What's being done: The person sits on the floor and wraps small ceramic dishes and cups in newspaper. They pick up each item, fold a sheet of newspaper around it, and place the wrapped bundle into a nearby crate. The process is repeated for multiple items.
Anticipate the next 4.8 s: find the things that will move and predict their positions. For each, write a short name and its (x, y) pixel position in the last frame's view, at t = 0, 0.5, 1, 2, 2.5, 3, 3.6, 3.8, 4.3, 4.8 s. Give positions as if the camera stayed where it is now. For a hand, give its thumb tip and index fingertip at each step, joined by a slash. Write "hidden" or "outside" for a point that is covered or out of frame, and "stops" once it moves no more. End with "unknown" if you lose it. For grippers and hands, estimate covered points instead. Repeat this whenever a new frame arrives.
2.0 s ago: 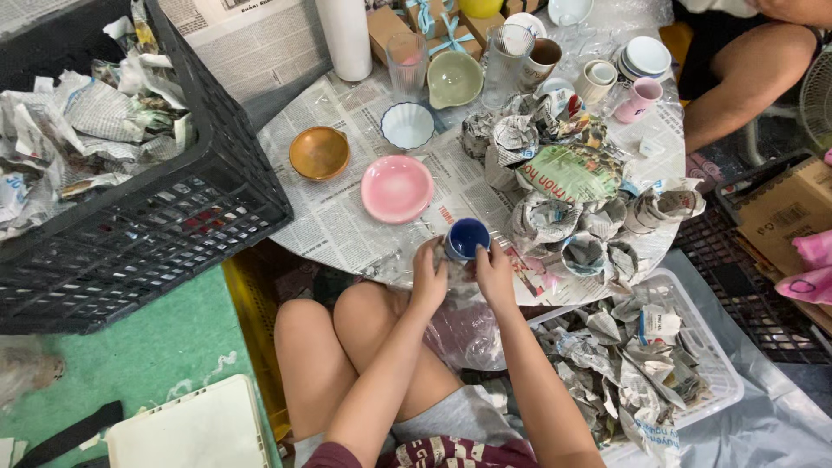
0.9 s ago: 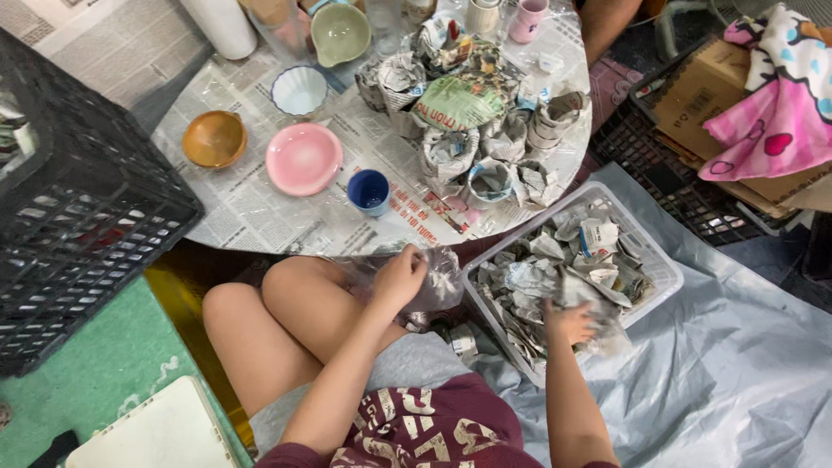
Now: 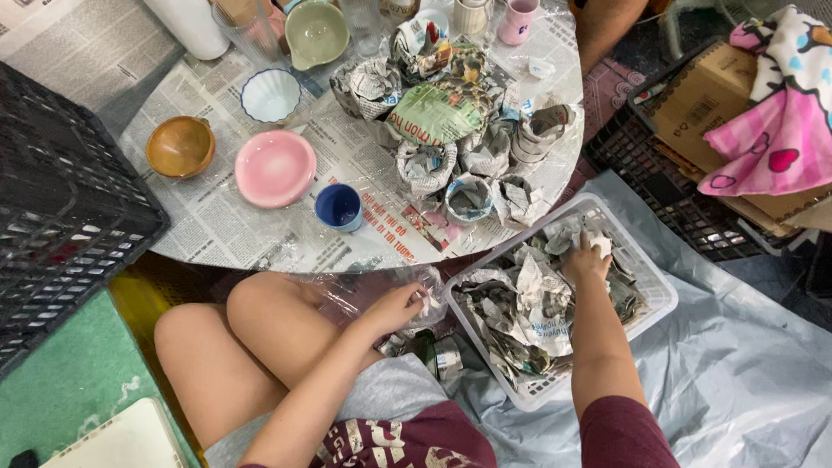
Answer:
newspaper sheet with teal patch: (591, 243) (608, 263) (407, 262) (297, 277) (281, 273) (266, 273) (255, 270) (249, 289) (245, 286) (243, 301)
left hand: (424, 303)/(424, 296) (448, 303)/(448, 298) (400, 270)/(412, 259) (269, 289)/(282, 272) (270, 302)/(232, 291) (188, 305)/(185, 304) (182, 331)/(159, 336) (216, 336)/(164, 334) (208, 324)/(186, 321) (172, 346)/(166, 348)
right hand: (559, 255)/(567, 235) (587, 260)/(602, 254) (433, 298)/(439, 293) (331, 275)/(333, 272) (332, 263)/(325, 250) (349, 249)/(354, 244) (336, 272)/(343, 247) (331, 284)/(314, 268) (323, 283)/(323, 262) (339, 281)/(338, 246)

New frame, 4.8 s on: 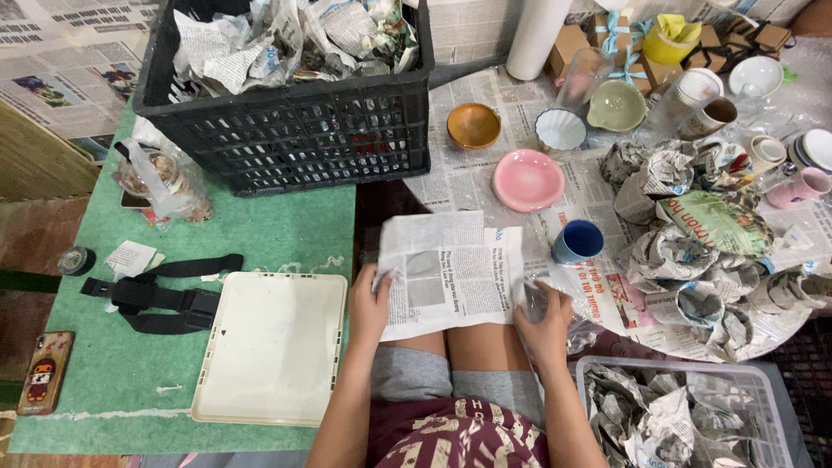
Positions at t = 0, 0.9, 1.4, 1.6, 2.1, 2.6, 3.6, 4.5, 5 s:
blue ceramic cup: (577, 242) (577, 242) (577, 242) (577, 242) (577, 242) (577, 242) (474, 287) (483, 273) (451, 270)
newspaper sheet with teal patch: (449, 276) (407, 305) (445, 296) (445, 286) (439, 278) (449, 293) (397, 296) (426, 315) (442, 277)
left hand: (390, 274)/(381, 271) (367, 275)/(382, 236) (378, 244)/(371, 227) (391, 255)/(390, 251) (498, 312)/(489, 269) (504, 307)/(483, 265) (424, 275)/(382, 242) (418, 264)/(409, 249) (397, 271)/(376, 260)
right hand: (519, 309)/(539, 283) (460, 321)/(442, 278) (503, 288)/(504, 280) (513, 284)/(513, 281) (510, 289)/(519, 270) (551, 262)/(579, 236) (467, 290)/(485, 273) (471, 285)/(511, 248) (446, 292)/(455, 250)

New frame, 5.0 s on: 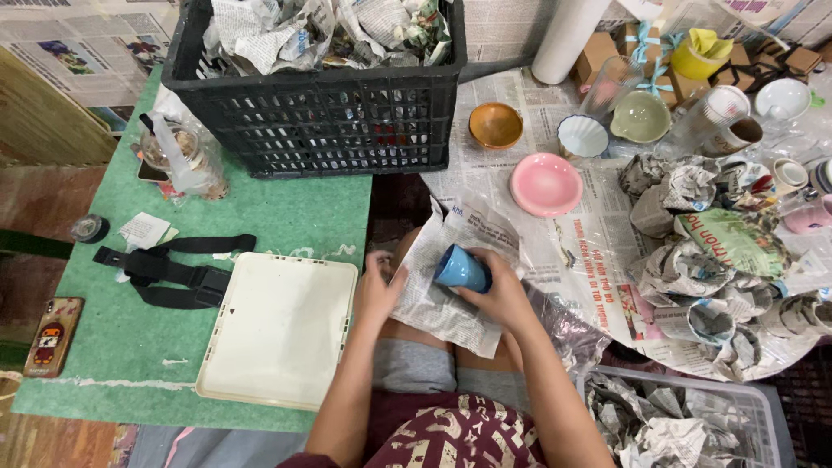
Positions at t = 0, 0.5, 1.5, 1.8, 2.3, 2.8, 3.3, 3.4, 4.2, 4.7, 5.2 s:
blue ceramic cup: (463, 270) (467, 281) (464, 271) (463, 270) (460, 269) (458, 267) (463, 293) (457, 292) hidden hidden hidden
newspaper sheet with teal patch: (452, 277) (466, 275) (476, 266) (476, 269) (467, 263) (461, 261) (452, 262) (453, 267) (452, 273) (449, 285) (467, 277)
left hand: (406, 267)/(386, 254) (400, 272)/(400, 256) (468, 274)/(465, 262) (469, 273)/(461, 262) (460, 274)/(450, 267) (446, 277)/(415, 258) (390, 285)/(417, 266) (400, 277)/(433, 257) (430, 236)/(448, 234) (451, 287)/(454, 261) (448, 283)/(456, 262)
right hand: (455, 292)/(468, 251) (470, 307)/(483, 270) (502, 315)/(493, 285) (495, 299)/(527, 277) (470, 312)/(483, 271) (466, 309)/(482, 266) (466, 316)/(489, 276) (469, 318)/(483, 276) (462, 317)/(455, 275) (466, 307)/(462, 265) (479, 252)/(515, 203)

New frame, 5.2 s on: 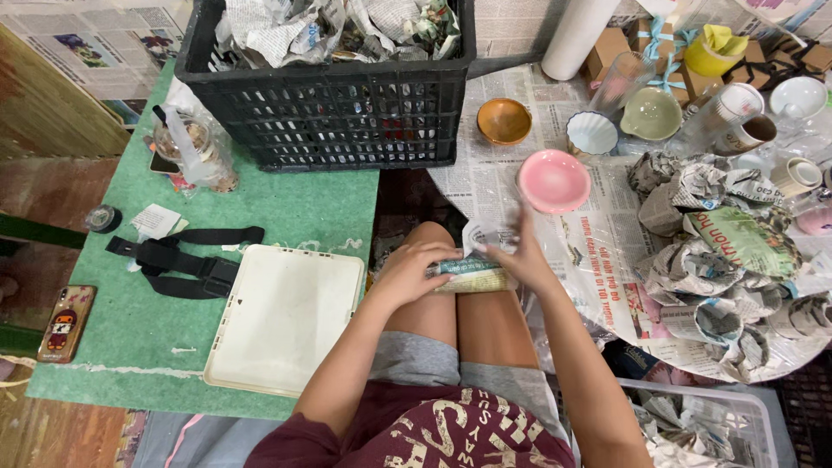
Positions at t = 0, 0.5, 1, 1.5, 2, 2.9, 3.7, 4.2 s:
newspaper sheet with teal patch: (471, 273) (464, 272) (464, 272) (491, 264) (494, 276) (495, 287) (494, 277) (495, 285)
left hand: (452, 278)/(460, 257) (452, 268)/(454, 255) (453, 279)/(454, 265) (518, 298)/(523, 286) (494, 292)/(489, 283) (491, 275)/(495, 265) stops
right hand: (484, 248)/(521, 200) (484, 296)/(487, 271) (467, 292)/(476, 260) (491, 265)/(515, 266) (480, 293)/(516, 270) (468, 291)/(508, 262) stops

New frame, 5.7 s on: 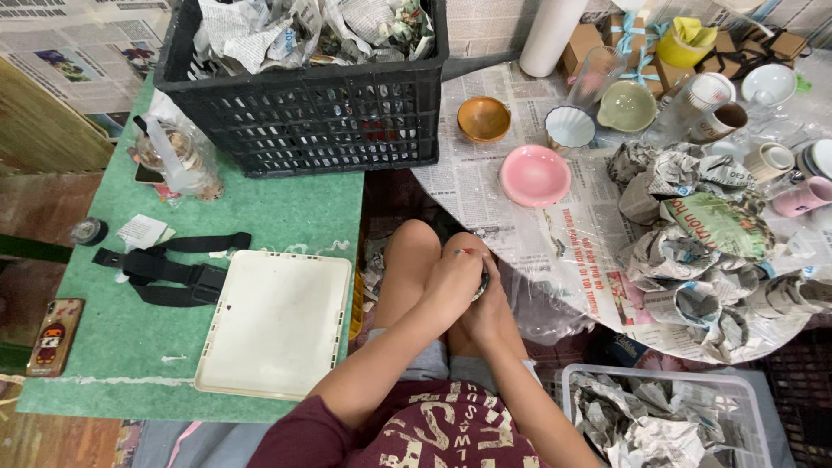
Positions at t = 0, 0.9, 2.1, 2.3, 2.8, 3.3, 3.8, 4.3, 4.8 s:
newspaper sheet with teal patch: (478, 276) (480, 281) (479, 292) (490, 283) (539, 256) (611, 225) (616, 236) (627, 236) (633, 229)
left hand: (469, 272)/(470, 264) (447, 254)/(474, 256) (461, 245)/(487, 254) (462, 245)/(486, 256) (510, 213)/(516, 236) (557, 244)/(558, 227) (575, 247)/(595, 223) (600, 251)/(604, 221) (604, 258)/(599, 218)
right hand: (452, 288)/(489, 255) (450, 302)/(502, 255) (459, 312)/(481, 262) (465, 304)/(492, 253) (516, 273)/(565, 238) (585, 223)/(635, 216) (590, 236)/(635, 237) (582, 263)/(611, 253) (582, 261)/(618, 238)

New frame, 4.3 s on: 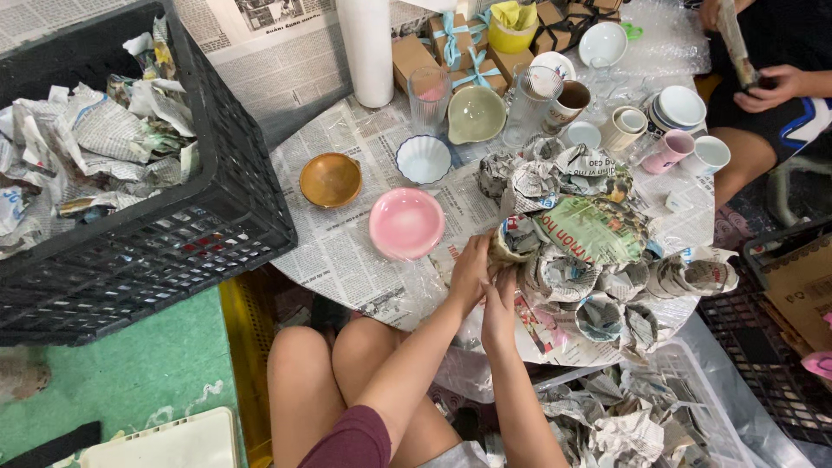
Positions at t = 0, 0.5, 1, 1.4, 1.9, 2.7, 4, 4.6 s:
small pale blue teacup: (581, 138) (581, 138) (581, 138) (581, 138) (581, 138) (588, 141) (452, 289) (449, 298)
left hand: (499, 262)/(491, 230) (504, 270)/(484, 231) (491, 286)/(488, 251) (488, 290)/(485, 260) (484, 291)/(488, 269) (493, 278)/(497, 263) (438, 301)/(432, 276) (499, 392)/(504, 373)
right hand: (484, 283)/(510, 258) (478, 290)/(503, 255) (474, 289)/(493, 255) (524, 282)/(526, 261) (586, 141)/(592, 135) (578, 137)/(586, 131) (456, 312)/(445, 292) (550, 430)/(591, 407)

